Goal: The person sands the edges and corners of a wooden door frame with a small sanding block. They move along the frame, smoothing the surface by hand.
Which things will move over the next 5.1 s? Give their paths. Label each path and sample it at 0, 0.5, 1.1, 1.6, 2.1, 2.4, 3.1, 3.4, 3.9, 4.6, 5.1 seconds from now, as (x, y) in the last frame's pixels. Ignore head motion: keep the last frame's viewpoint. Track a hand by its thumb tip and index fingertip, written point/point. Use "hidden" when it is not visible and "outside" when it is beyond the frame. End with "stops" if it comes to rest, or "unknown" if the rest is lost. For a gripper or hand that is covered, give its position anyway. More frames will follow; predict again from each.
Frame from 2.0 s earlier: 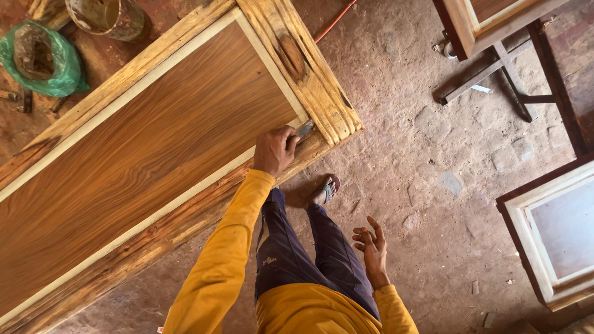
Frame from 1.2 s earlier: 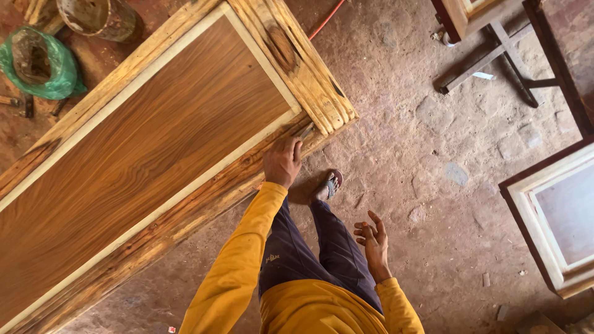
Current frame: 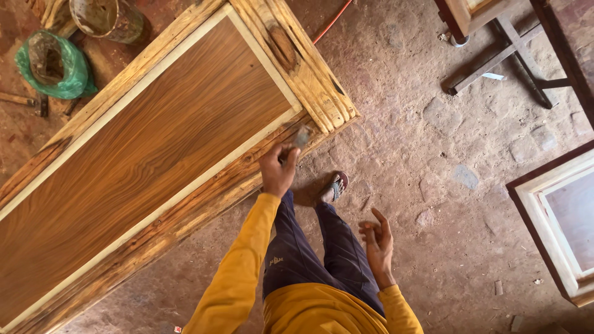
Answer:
flat metal scraper blade: (292, 148) (303, 219) (302, 223) (285, 207) (243, 210) (217, 209) (233, 219) (232, 219) (235, 221) stops
left hand: (297, 149)/(295, 149) (310, 203)/(310, 197) (310, 210)/(309, 207) (289, 202)/(288, 200) (247, 208)/(246, 209) (228, 198)/(230, 195) (244, 210)/(244, 209) (245, 208)/(244, 208) (247, 211)/(246, 209) stops
right hand: (367, 224)/(372, 210) (329, 198)/(333, 180) (332, 196)/(333, 187) (315, 193)/(318, 180) (271, 206)/(271, 198) (306, 171)/(305, 162) (305, 158)/(318, 142) (308, 161)/(322, 142) (312, 166)/(330, 147) (309, 166)/(317, 144) (310, 160)/(317, 143)

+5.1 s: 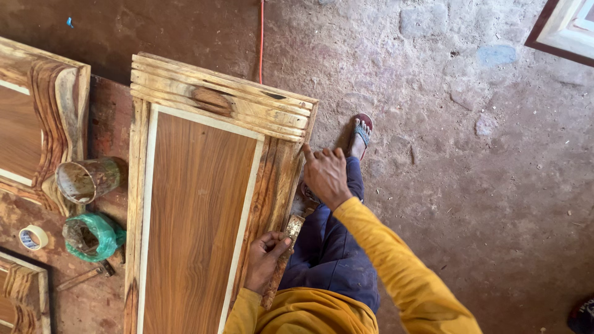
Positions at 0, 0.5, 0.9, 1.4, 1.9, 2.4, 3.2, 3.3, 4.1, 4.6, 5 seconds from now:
flat metal scraper blade: (284, 255) (284, 254) (283, 253) (277, 252) (267, 258) (262, 255) (255, 260) (254, 261) (257, 264) (260, 265) (265, 264)
left hand: (289, 239)/(289, 239) (288, 238)/(288, 237) (286, 237)/(287, 237) (280, 236)/(279, 236) (269, 242)/(270, 241) (264, 239)/(265, 238) (254, 243)/(256, 240) (254, 244)/(255, 241) (259, 247)/(260, 246) (262, 249)/(263, 248) (268, 247)/(268, 245)
right hand: (311, 161)/(306, 143) (308, 169)/(308, 146) (305, 171)/(305, 140) (282, 178)/(299, 154) (260, 168)/(257, 136) (327, 160)/(305, 141) (310, 190)/(305, 157) (309, 185)/(302, 153) (314, 187)/(289, 167) (316, 166)/(296, 148) (308, 169)/(309, 140)

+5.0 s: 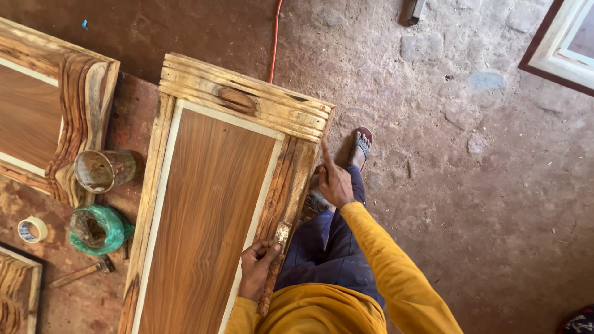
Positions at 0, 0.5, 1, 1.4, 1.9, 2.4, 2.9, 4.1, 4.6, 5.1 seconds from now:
flat metal scraper blade: (274, 263) (276, 259) (279, 262) (279, 260) (278, 260) (277, 262) (274, 258) (297, 317) (269, 291) (210, 176)
left hand: (278, 245)/(278, 244) (280, 243)/(280, 244) (282, 244)/(281, 244) (285, 244)/(284, 244) (283, 245)/(283, 243) (281, 246)/(281, 246) (277, 242)/(278, 240) (281, 314)/(283, 304) outside (274, 327)/(281, 307)
right hand: (322, 170)/(327, 141) (324, 172)/(325, 142) (325, 182)/(329, 151) (312, 205)/(318, 171) (315, 185)/(320, 156) (336, 162)/(312, 139) (321, 222)/(299, 205) (270, 312)/(256, 290) (290, 293)/(283, 284) (228, 185)/(200, 172)

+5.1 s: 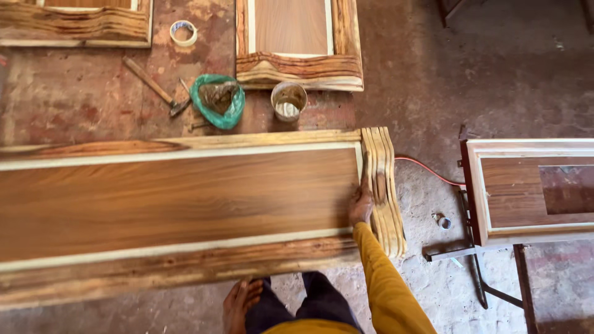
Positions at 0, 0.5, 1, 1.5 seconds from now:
flat metal scraper blade: (365, 180) (369, 162) (368, 161) (319, 182)
left hand: (244, 283)/(250, 276) (216, 265)/(216, 268) (222, 255)/(227, 255) (252, 234)/(255, 231)
right hand: (360, 195)/(367, 172) (363, 182)/(374, 158) (364, 180)/(372, 157) (322, 201)/(327, 184)

